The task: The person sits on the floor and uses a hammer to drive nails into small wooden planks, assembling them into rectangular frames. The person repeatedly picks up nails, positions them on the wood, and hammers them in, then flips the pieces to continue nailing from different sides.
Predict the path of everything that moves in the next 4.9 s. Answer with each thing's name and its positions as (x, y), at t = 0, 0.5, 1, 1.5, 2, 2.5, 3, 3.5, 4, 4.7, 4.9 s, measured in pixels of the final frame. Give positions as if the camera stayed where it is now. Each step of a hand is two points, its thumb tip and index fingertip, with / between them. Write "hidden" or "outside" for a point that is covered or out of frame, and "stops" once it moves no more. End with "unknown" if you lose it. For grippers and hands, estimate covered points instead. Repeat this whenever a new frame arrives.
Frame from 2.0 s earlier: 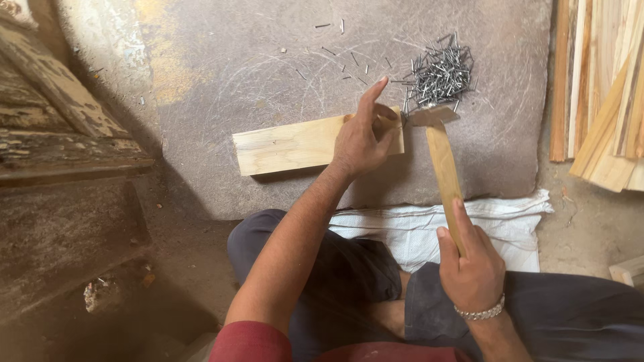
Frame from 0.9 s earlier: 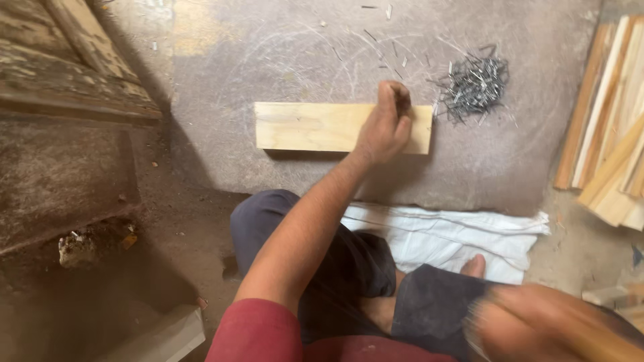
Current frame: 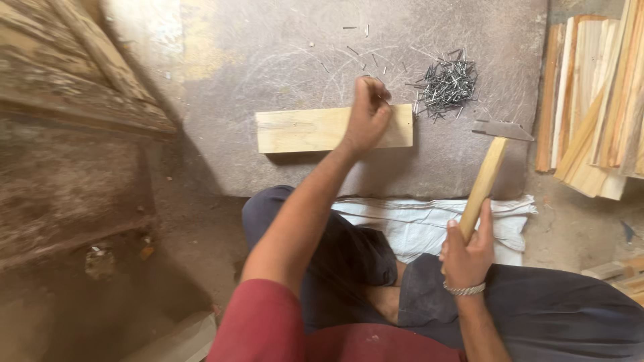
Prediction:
wooden-handled hammer: (486, 179) (491, 185) (489, 172) (491, 175) (487, 175) (500, 168) stops
block of joined pale wooden planks: (334, 130) (341, 115) (333, 75) (330, 83) (333, 118) (334, 115) (345, 111) (344, 115) (352, 115) (350, 121) (333, 139)
left hand: (382, 106)/(382, 85) (306, 144)/(306, 85) (354, 124)/(327, 102) (327, 137)/(370, 119) (368, 143)/(375, 99) (309, 152)/(316, 74) (273, 125)/(271, 91) (274, 130)/(271, 95) (339, 144)/(331, 82) (392, 130)/(391, 86) (379, 120)/(380, 82)
right hand: (450, 222)/(486, 198) (465, 207)/(487, 186) (461, 198)/(480, 182) (464, 199)/(480, 183) (460, 200)/(481, 185) (436, 199)/(477, 168) (405, 143)/(400, 87) (404, 147)/(398, 95) (403, 140)/(396, 90) (409, 153)/(408, 86) (453, 92)/(469, 62)

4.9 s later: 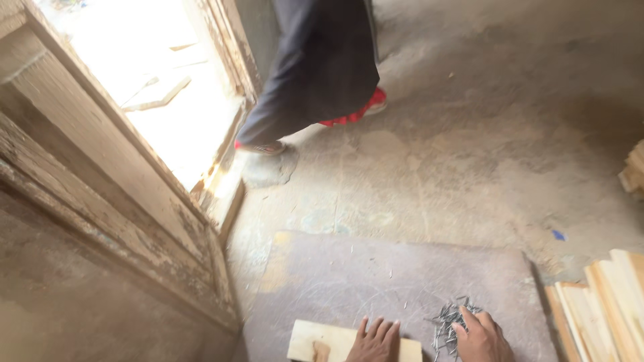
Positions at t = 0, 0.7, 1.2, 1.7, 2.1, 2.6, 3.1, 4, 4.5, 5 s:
small steel nail: hidden hidden (402, 352) (427, 347) (419, 359) (425, 352) (420, 350) (423, 350) hidden hidden
left hand: (398, 344)/(396, 311) outside/(390, 325) (402, 355)/(401, 343) (397, 344)/(396, 344) (391, 344)/(388, 343) (418, 348)/(418, 341) (412, 349)/(422, 348) (418, 353)/(425, 351) (423, 359)/(419, 319) (422, 360)/(414, 313)
right hand: (454, 327)/(462, 305) (474, 331)/(476, 332) (410, 354)/(408, 357) (424, 351)/(428, 350) (419, 357)/(426, 361) (426, 361)/outside outside outside outside outside

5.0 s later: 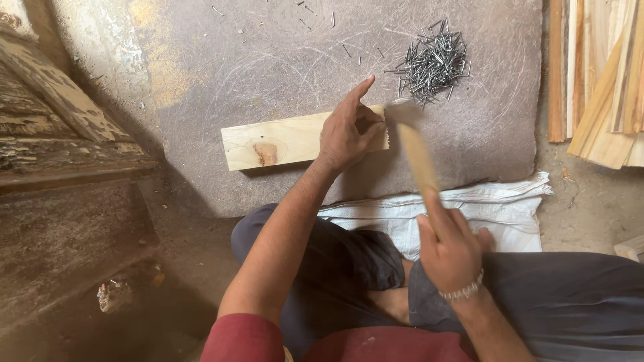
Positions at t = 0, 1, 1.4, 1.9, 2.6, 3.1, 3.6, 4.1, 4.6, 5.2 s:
wooden-handled hammer: (423, 171) (508, 213) (442, 179) (465, 180) (460, 185) (465, 178) (429, 162) (452, 162) (445, 188) (458, 189)
block of joined pale wooden planks: (305, 139) (305, 139) (305, 139) (331, 147) (334, 177) (310, 123) (309, 122) (310, 121) (310, 128) (313, 112)
left hand: (381, 127)/(368, 75) (361, 118)/(357, 87) (365, 116)/(361, 81) (356, 183)/(351, 114) (367, 201)/(343, 155) (350, 141)/(330, 108) (352, 128)/(334, 111) (356, 128)/(336, 104) (318, 139)/(306, 114) (287, 114)/(313, 100)
right hand: (421, 216)/(432, 189) (420, 212)/(432, 192) (425, 231)/(448, 203) (448, 213)/(474, 185) (441, 219)/(468, 191) (443, 216)/(476, 188) (430, 208)/(449, 182) (434, 217)/(458, 188) (427, 232)/(451, 199) (443, 219)/(460, 188)

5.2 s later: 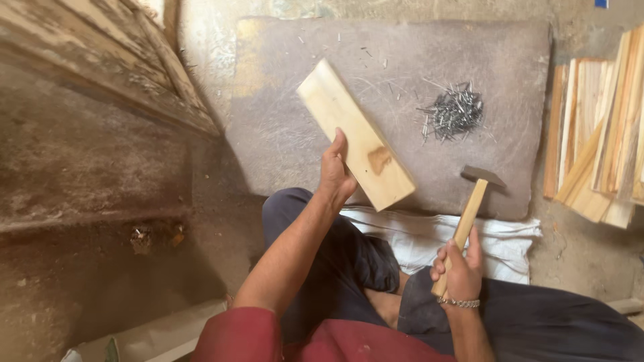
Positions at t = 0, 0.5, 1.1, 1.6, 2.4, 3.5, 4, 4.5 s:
wooden-handled hammer: (465, 225) (465, 221) (480, 222) (486, 219) (475, 221) (476, 213) stops
block of joined pale wooden planks: (355, 136) (357, 157) (371, 164) (375, 156) stops
small steel nail: hidden hidden hidden hidden (416, 120) (392, 147) (412, 140) (412, 140)
left hand: (335, 134)/(356, 130) (375, 179)/(372, 189) (378, 186)/(388, 151) (442, 130)/(435, 125) (415, 122)/(413, 125) (388, 146)/(390, 143) (408, 140)/(409, 137) (407, 144)/(411, 140)
right hand: (448, 244)/(466, 224) (453, 237)/(469, 219) (466, 236)/(482, 221) (470, 232)/(487, 217) (450, 238)/(477, 226) (409, 157)/(411, 157) (416, 154)/(422, 156) (432, 156)/(439, 145)

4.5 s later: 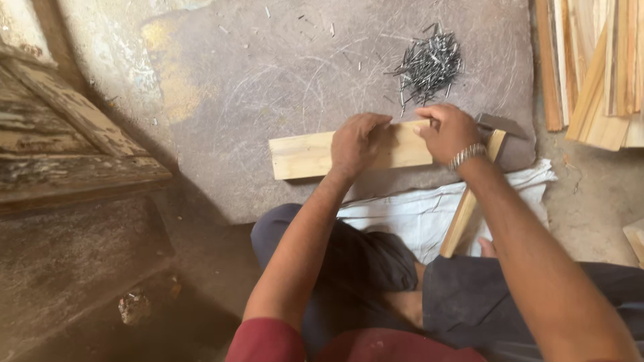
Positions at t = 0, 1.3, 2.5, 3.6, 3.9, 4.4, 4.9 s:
small steel nail: (390, 123) hidden (378, 339) (404, 355) (416, 323) hidden hidden
left hand: (385, 128)/(390, 122) (385, 116)/(389, 110) (375, 339)/(375, 327) (408, 357)/(405, 341) (416, 333)/(410, 319) (434, 321)/(429, 308) (415, 264)/(418, 261)
right hand: (417, 132)/(422, 116) (562, 298)/(623, 267) (441, 276)/(441, 276) (570, 239)/(568, 232) (455, 163)/(466, 160) (426, 267)/(422, 264) (435, 265)/(431, 256)

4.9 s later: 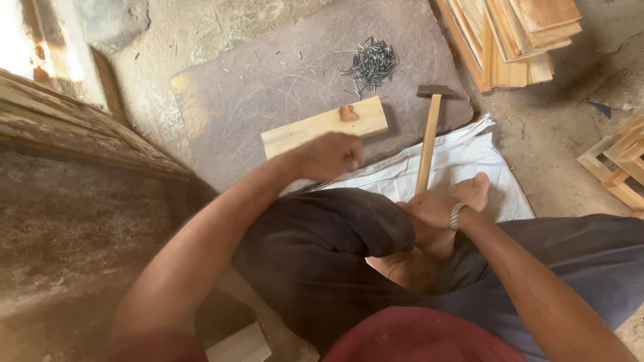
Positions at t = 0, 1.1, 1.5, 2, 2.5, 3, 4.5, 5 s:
wooden-handled hammer: (430, 139) (430, 139) (430, 139) (431, 135) (427, 125) (377, 125) (452, 88) (376, 110)
left hand: (354, 160)/(358, 161) (346, 101)/(347, 95) (345, 104)/(347, 100) (340, 103)/(341, 99) (340, 104)/(341, 104) (344, 109)/(340, 97) (334, 110)/(320, 93) (333, 106)/(322, 96)
right hand: (401, 203)/(404, 205) (363, 108)/(363, 106) (390, 114)/(399, 99) (416, 158)/(446, 138) (428, 129)/(419, 130) (384, 155)/(388, 123) (404, 118)/(410, 93) (372, 136)/(378, 111)

